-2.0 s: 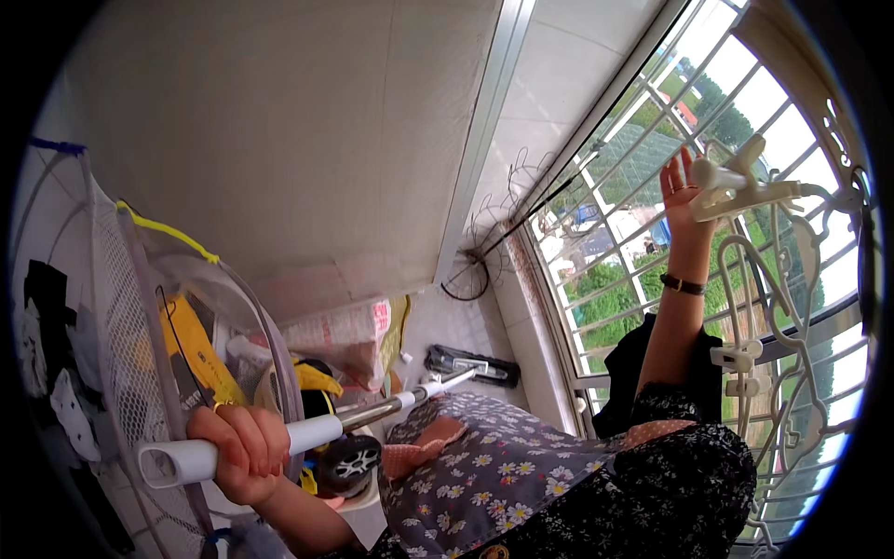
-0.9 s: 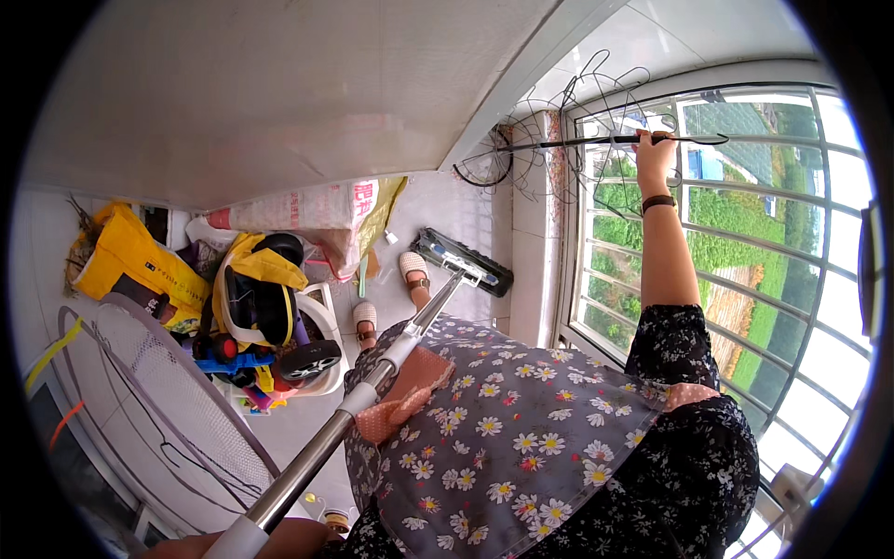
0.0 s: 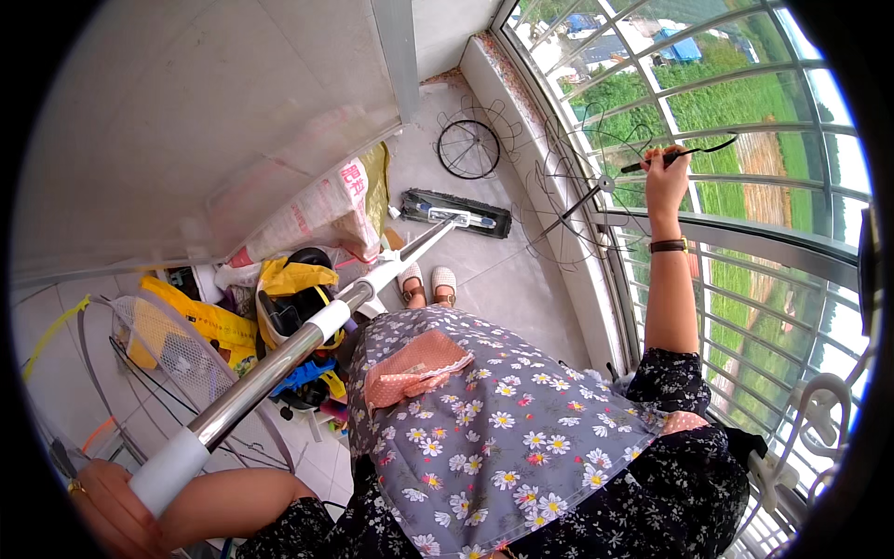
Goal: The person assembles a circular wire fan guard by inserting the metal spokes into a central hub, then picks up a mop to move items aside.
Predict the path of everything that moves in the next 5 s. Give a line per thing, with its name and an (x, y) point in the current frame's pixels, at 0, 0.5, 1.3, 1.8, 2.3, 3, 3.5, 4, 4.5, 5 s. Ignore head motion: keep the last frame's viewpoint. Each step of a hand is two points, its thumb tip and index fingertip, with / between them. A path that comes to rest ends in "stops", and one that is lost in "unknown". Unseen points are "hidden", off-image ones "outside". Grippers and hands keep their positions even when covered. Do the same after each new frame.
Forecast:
flat mop with metal handle: (366, 288) (370, 288) (320, 197) (328, 221) (340, 238) (384, 213) stops
short black rod with hook: (668, 158) (582, 238) (552, 265) (555, 289) (535, 258) (558, 267) (519, 208) (514, 159) (531, 198) (550, 227)
round wire tier with loops: (605, 183) (516, 287) stops
round wire tier with loops: (563, 218) (441, 165) (441, 165) (441, 165) (441, 165) (440, 162) (434, 155) (448, 125) (377, 139) (362, 160)
black connecting rod: (545, 233) hidden hidden hidden (467, 140) (467, 140) (467, 140) (497, 183) (507, 216) (528, 252)
black connecting rod: (583, 201) (517, 283) stops
right hand: (670, 166)/(678, 167) (579, 237)/(584, 232) (551, 276)/(553, 276) (550, 281)/(553, 284) (529, 259)/(537, 260) (549, 266)/(549, 270) (510, 205)/(517, 200) (505, 157)/(502, 153) (528, 187)/(521, 183) (544, 226)/(540, 229)

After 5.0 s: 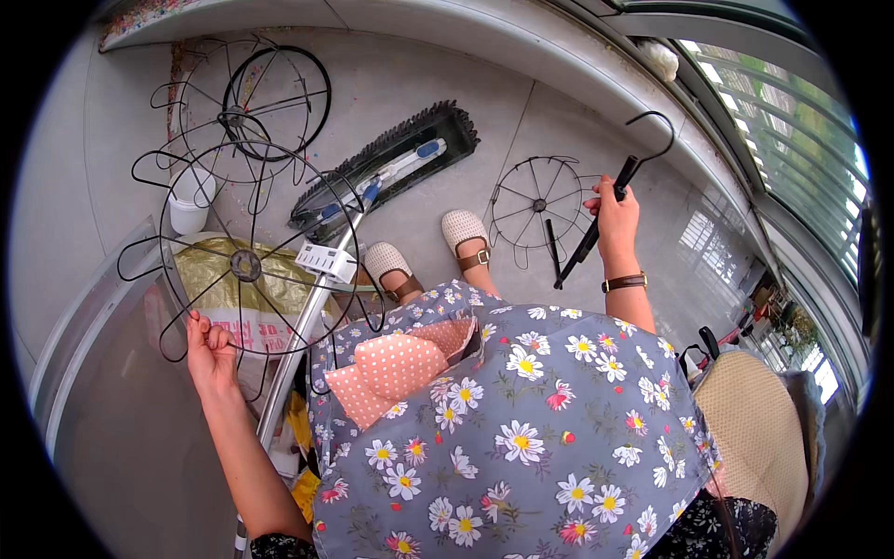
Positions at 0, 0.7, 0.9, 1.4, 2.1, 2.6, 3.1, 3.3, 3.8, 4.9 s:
short black rod with hook: (622, 182) (578, 257) (627, 239) (472, 136) (450, 85) (592, 52) (525, 25) (463, 57) (426, 138) (416, 139)
round wire tier with loops: (244, 264) (280, 136) (272, 125) (328, 107) (354, 67) (375, 84) (400, 90) (410, 82) (404, 73) (322, 95)
black connecting rod: (594, 226) (568, 241) (538, 196) (416, 80) (401, 42) (485, 68) (550, 121) (550, 137) (531, 145) (574, 107)
left hand: (192, 317)/(195, 313) (200, 221)/(205, 214) (190, 216)/(196, 208) (216, 226)/(225, 214) (242, 188)/(247, 178) (260, 195)/(270, 182) (268, 184)/(276, 173) (262, 181)/(273, 171) (248, 197)/(264, 185) (220, 225)/(231, 214)
right hand: (606, 180)/(599, 184) (539, 236)/(542, 233) (594, 178)/(562, 170) (385, 65)/(402, 66) (335, 17)/(377, 23) outside (444, 12)/outside (393, 60)/(407, 56) (360, 101)/(372, 109) (351, 81)/(338, 74)

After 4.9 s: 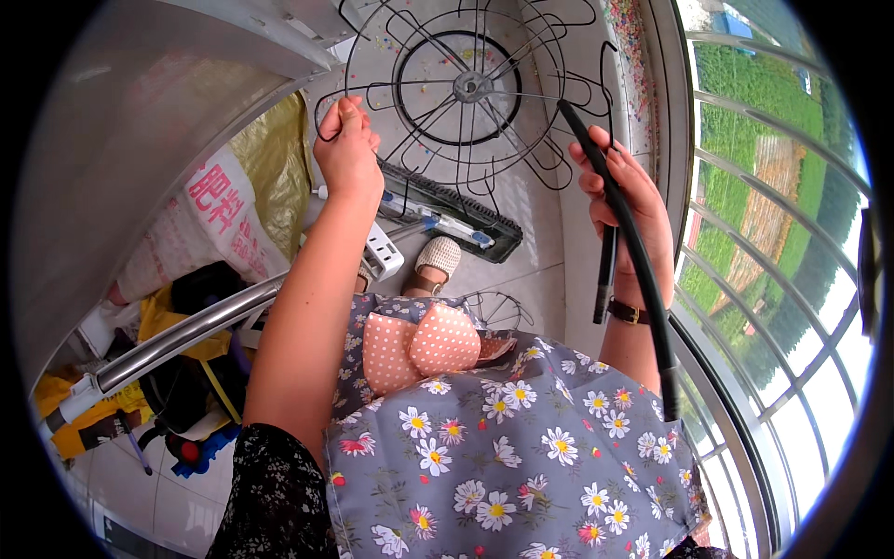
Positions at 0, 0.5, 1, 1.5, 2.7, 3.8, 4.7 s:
short black rod with hook: (610, 210) (668, 233) (636, 182) (643, 170) (678, 165) (623, 313) (589, 306)
round wire tier with loops: (492, 316) (492, 316) (492, 316) (492, 316) (492, 316) (492, 316) (538, 237)
round wire tier with loops: (471, 87) (452, 112) (451, 161) (464, 208) (540, 74) (267, 73) outside
black connecting rod: (636, 245) (633, 252) (625, 169) (630, 138) hidden (303, 74) (303, 74)
black connecting rod: hidden hidden hidden hidden hidden (592, 283) (567, 285)
left hand: (348, 96)/(365, 98) (296, 160)/(309, 157) (248, 225)/(262, 221) (285, 235)/(294, 225) (394, 52)/(412, 51) (211, 174)/(216, 171) (472, 237)/(456, 218)
right hand: (620, 157)/(596, 133) (674, 200)/(662, 190) (643, 129)/(632, 129) (657, 130)/(647, 134) (714, 122)/(670, 126) (616, 298)/(609, 305) (580, 309)/(589, 300)

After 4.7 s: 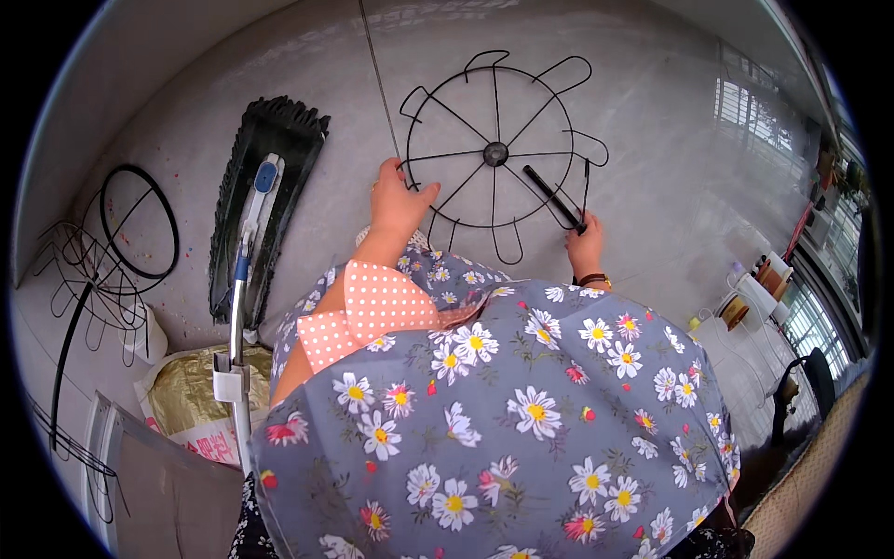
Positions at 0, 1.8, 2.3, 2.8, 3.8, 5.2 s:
short black rod with hook: (584, 217) hidden hidden hidden outside (699, 23)
round wire tier with loops: (494, 154) outside outside hidden outside hidden

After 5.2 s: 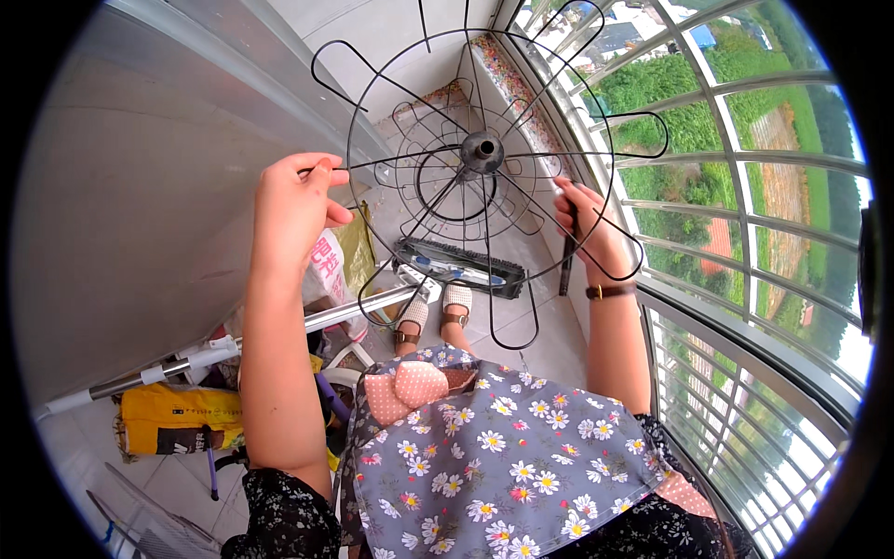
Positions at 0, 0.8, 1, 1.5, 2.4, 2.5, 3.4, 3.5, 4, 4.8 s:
short black rod with hook: (570, 238) (592, 130) (544, 92) (519, 103) (603, 151) (608, 164) (597, 111) (647, 113) (602, 249) (555, 240)
round wire tier with loops: (481, 152) (467, 150) (466, 152) (464, 176) (492, 169) (492, 163) (466, 136) (480, 126) (472, 117) (571, 228)
black connecting rod: (478, 157) (478, 157) (478, 157) (478, 157) (478, 157) (478, 157) (478, 157) (478, 157) (478, 157) (571, 212)
left hand: (328, 161)/(336, 160) (319, 155)/(332, 157) (321, 155)/(335, 158) (332, 174)/(346, 171) (363, 142)/(374, 153) (359, 140)/(371, 150) (355, 155)/(317, 134) (357, 152)/(326, 134) (306, 141)/(326, 140) (328, 172)/(372, 178)
right hand: (568, 183)/(558, 184) (580, 119)/(581, 106) (517, 96)/(517, 82) (483, 101)/(505, 100) (578, 141)/(579, 126) (582, 150)/(586, 132) (535, 105)/(558, 91) (576, 102)/(592, 84) (604, 181)/(594, 181) (550, 191)/(539, 183)

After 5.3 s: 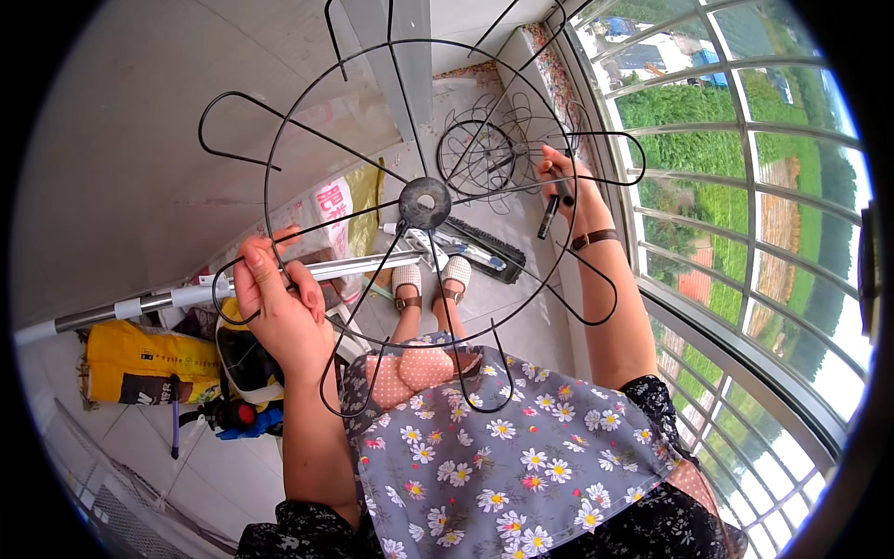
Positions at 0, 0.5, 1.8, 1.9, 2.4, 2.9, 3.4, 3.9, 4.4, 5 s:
short black rod with hook: (556, 196) (611, 199) (554, 188) (568, 212) (524, 270) (495, 252) stops
round wire tier with loops: (425, 203) (380, 260) (422, 248) (425, 247) (423, 244) (422, 229) (419, 226) (426, 224) (422, 228) (412, 229)
round wire tier with loops: (506, 147) (506, 147) (566, 173) (573, 200) (520, 265) (505, 244) stops
black connecting rod: (486, 155) (486, 155) (486, 155) (486, 155) (486, 155) (486, 146) (516, 136) (510, 124) (508, 128) (487, 134)
black connecting rod: (562, 182) (600, 228) (535, 178) (551, 201) (516, 278) (487, 193) stops
left hand: (243, 248)/(272, 246) (264, 295)/(282, 295) (364, 263)/(368, 266) (368, 261)/(371, 263) (370, 250)/(372, 251) (370, 234)/(374, 235) (365, 235)/(368, 237) (372, 232)/(374, 235) (369, 238)/(372, 240) (354, 242)/(359, 242)
right hand: (547, 147)/(546, 154) (595, 204)/(599, 187) (546, 192)/(551, 185) (560, 220)/(567, 212) (517, 275)/(527, 272) (518, 139)/(526, 141) (543, 141)/(546, 144) (540, 131)/(543, 132) (531, 131)/(536, 133) (492, 137)/(498, 131)

